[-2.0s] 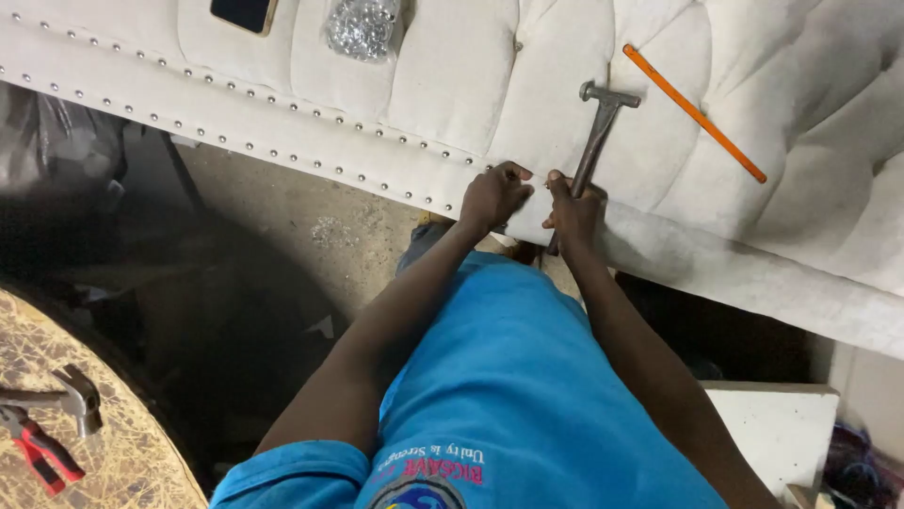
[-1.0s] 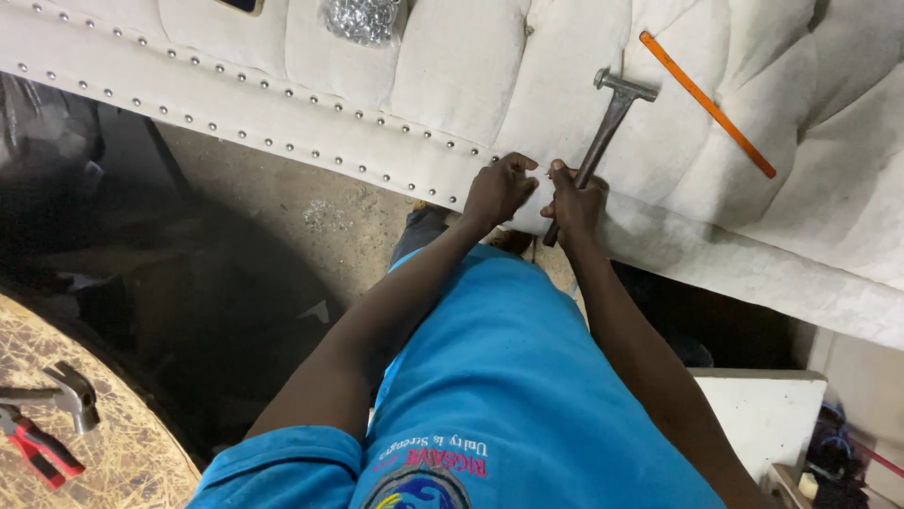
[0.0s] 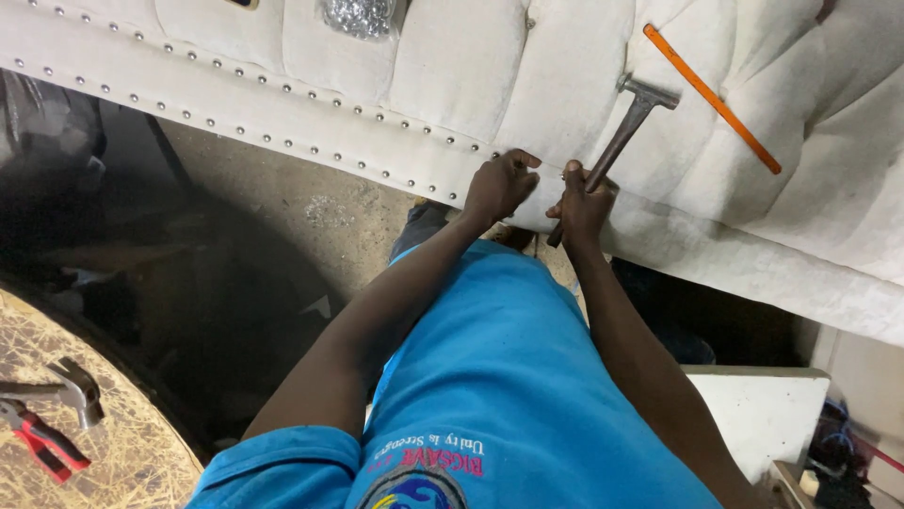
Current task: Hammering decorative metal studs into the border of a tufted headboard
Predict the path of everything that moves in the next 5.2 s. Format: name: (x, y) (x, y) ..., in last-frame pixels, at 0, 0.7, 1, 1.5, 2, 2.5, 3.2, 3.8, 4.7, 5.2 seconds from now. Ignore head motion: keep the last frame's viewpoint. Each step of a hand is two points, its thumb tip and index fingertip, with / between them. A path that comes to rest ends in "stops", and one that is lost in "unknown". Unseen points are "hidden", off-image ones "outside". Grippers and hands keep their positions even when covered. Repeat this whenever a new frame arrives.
T-shaped metal tack hammer: (617, 144) (620, 142) (596, 220) (596, 226) (598, 223) (627, 230) (581, 221) (575, 202) (598, 206) (596, 207)
left hand: (535, 178)/(537, 168) (558, 180)/(557, 176) (558, 179)/(558, 176) (560, 176)/(556, 174) (546, 183)/(543, 172) (537, 186)/(535, 182) (542, 187)/(533, 183) (550, 196)/(560, 195) (540, 224)/(539, 216) (539, 228)/(544, 214)
right hand: (575, 164)/(565, 181) (575, 166)/(575, 179) (593, 243)/(588, 252) (589, 250)/(591, 258) (593, 247)/(582, 259) (608, 255)/(589, 263) (578, 243)/(576, 260) (536, 231)/(550, 226) (564, 231)/(562, 232) (556, 229)/(556, 233)

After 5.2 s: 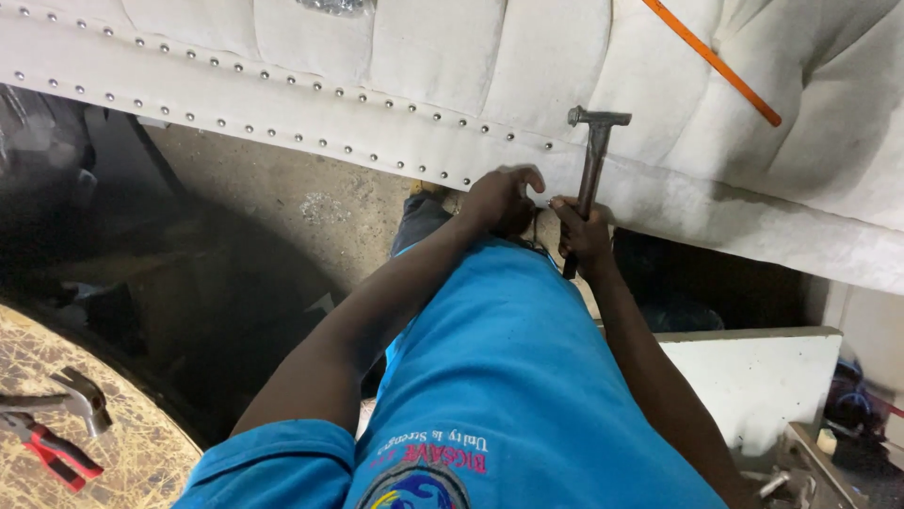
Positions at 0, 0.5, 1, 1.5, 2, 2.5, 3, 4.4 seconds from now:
T-shaped metal tack hammer: (590, 174) (592, 170) (593, 168) (595, 169) (594, 168) (597, 166) (590, 233) (589, 237)
left hand: (534, 202)/(538, 187) (537, 210)/(539, 179) (515, 202)/(515, 177) (512, 202)/(514, 172) (543, 206)/(544, 187) (555, 202)/(550, 192) (550, 202)/(549, 193) (535, 207)/(536, 181)
right hand: (551, 200)/(551, 205) (553, 198)/(555, 202) (554, 200)/(555, 204) (560, 199)/(558, 202) (558, 198)/(559, 206) (556, 195)/(564, 212) (596, 258)/(593, 276) (592, 266)/(601, 278)

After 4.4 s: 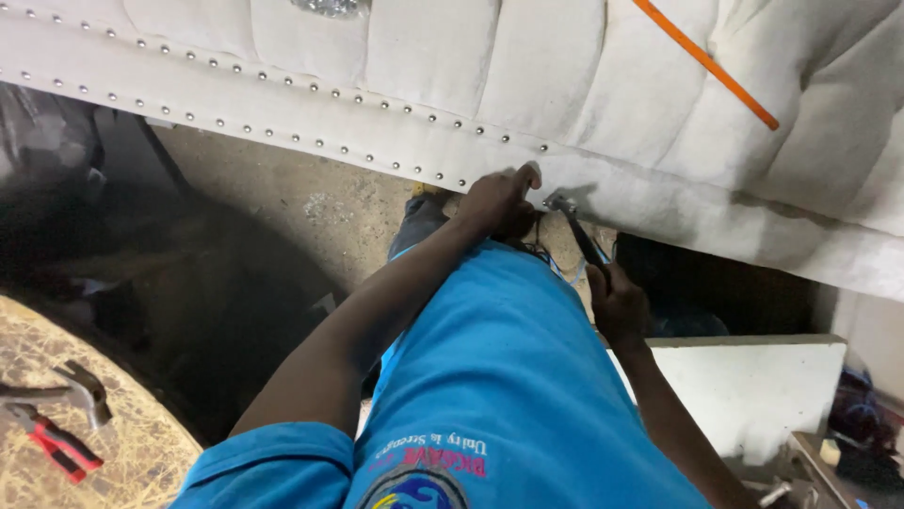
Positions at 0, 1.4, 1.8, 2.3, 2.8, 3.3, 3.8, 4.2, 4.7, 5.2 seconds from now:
T-shaped metal tack hammer: (583, 239) (562, 191) (580, 182) (577, 113) (575, 111) (579, 112) (566, 184) (565, 183) (591, 179) (580, 176)
left hand: (529, 208)/(530, 182) (552, 190)/(556, 203) (554, 180)/(560, 210) (509, 149)/(507, 139) (514, 150)/(514, 138) (526, 145)/(519, 144) (524, 147)/(524, 142) (512, 153)/(503, 142) (505, 159)/(496, 154) (512, 162)/(524, 161)
right hand: (586, 267)/(596, 280) (537, 225)/(537, 214) (547, 220)/(547, 217) (536, 141)/(536, 143) (528, 137)/(529, 149) (560, 146)/(558, 153) (567, 212)/(572, 219) (565, 209)/(572, 218) (581, 215)/(577, 219) (540, 216)/(549, 215)

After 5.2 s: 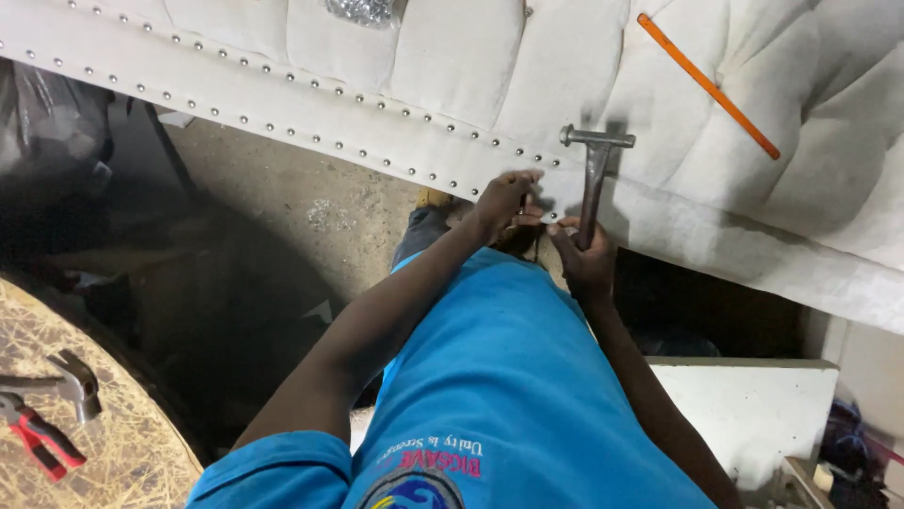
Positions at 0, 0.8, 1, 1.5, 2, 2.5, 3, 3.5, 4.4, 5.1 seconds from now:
T-shaped metal tack hammer: (592, 191) (613, 180) (593, 182) (570, 186) (569, 185) (571, 183) (578, 246) (570, 254) (567, 249) (573, 245)
silver dome stud: hidden (569, 219) (563, 217) (541, 214) (532, 206) (532, 210) (533, 211) (531, 210) hidden (518, 201)
left hand: (526, 175)/(537, 175) (521, 192)/(526, 189) (531, 214)/(527, 200) (535, 213)/(525, 193) (531, 210)/(532, 201) (531, 218)/(534, 202) (536, 215)/(534, 204) (531, 215)/(531, 202) (505, 189)/(505, 193) (493, 170)/(467, 204)
right hand: (552, 227)/(560, 226) (571, 215)/(573, 211) (564, 214)/(559, 220) (543, 208)/(540, 219) (541, 201)/(544, 221) (541, 201)/(552, 230) (576, 271)/(586, 286) (566, 275)/(583, 292) (565, 269)/(579, 283) (569, 266)/(577, 274)

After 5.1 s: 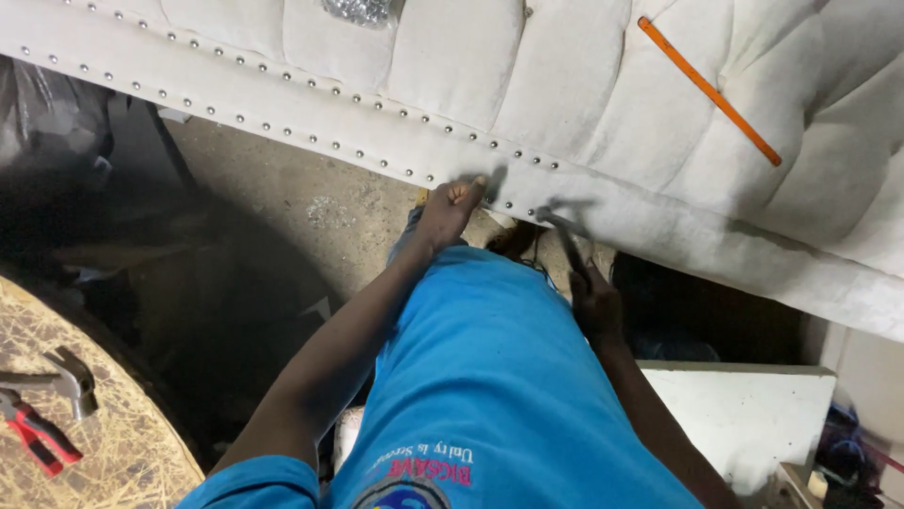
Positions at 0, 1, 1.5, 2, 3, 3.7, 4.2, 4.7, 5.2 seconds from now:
T-shaped metal tack hammer: (571, 250) (612, 167) (617, 173) stops
silver dome stud: hidden hidden hidden hidden (557, 233) (632, 240) (609, 234) stops
left hand: (490, 177)/(464, 210) (535, 212)/(485, 231) (560, 252)/(532, 259) (568, 247)/(526, 246) (548, 189)/(579, 204) (546, 186)/(556, 189) (594, 237)/(587, 227) (589, 239)/(588, 214) (591, 242)/(590, 219)
right hand: (565, 272)/(574, 281) (601, 203)/(618, 195) (559, 206)/(522, 211) (565, 199)/(568, 189) (559, 235)/(563, 226) (644, 233)/(630, 234) (611, 230)/(602, 238) (609, 225)/(602, 233) (611, 223)/(603, 230)

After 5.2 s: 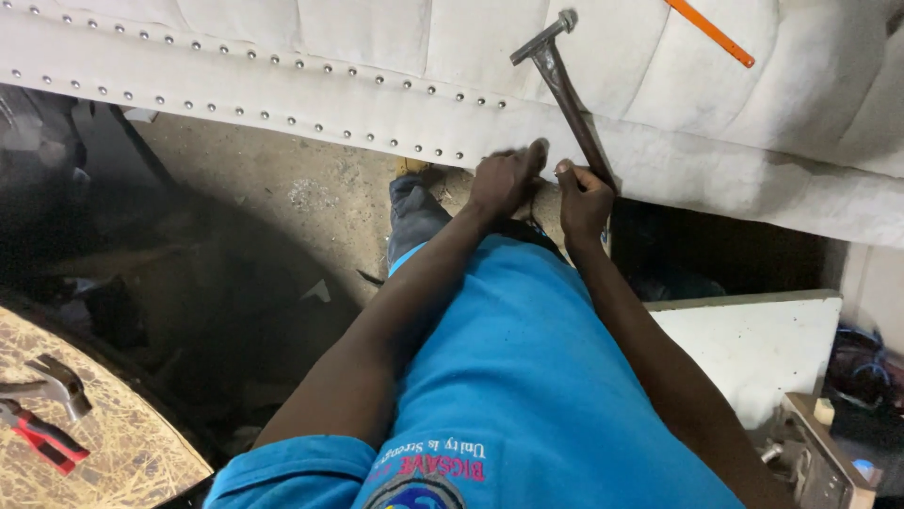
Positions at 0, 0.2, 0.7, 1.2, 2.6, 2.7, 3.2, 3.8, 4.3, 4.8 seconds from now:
T-shaped metal tack hammer: (568, 105) (568, 105) (568, 105) (568, 105) (594, 214) (601, 209) (614, 232) (629, 216) (600, 210) (657, 137)
left hand: (544, 185)/(540, 159) (533, 193)/(531, 164) (530, 205)/(525, 198) (552, 180)/(551, 165) (556, 182)/(548, 174) (553, 180)/(549, 170) (537, 176)/(528, 155) (518, 181)/(519, 156) (516, 168)/(510, 164) (444, 164)/(458, 147)
right hand: (560, 161)/(556, 170) (557, 159)/(557, 169) (555, 160)/(557, 169) (551, 163)/(560, 174) (597, 254)/(609, 224) (604, 254)/(616, 226) (603, 263)/(619, 236) (612, 256)/(615, 251) (593, 242)/(602, 235) (622, 185)/(612, 194)

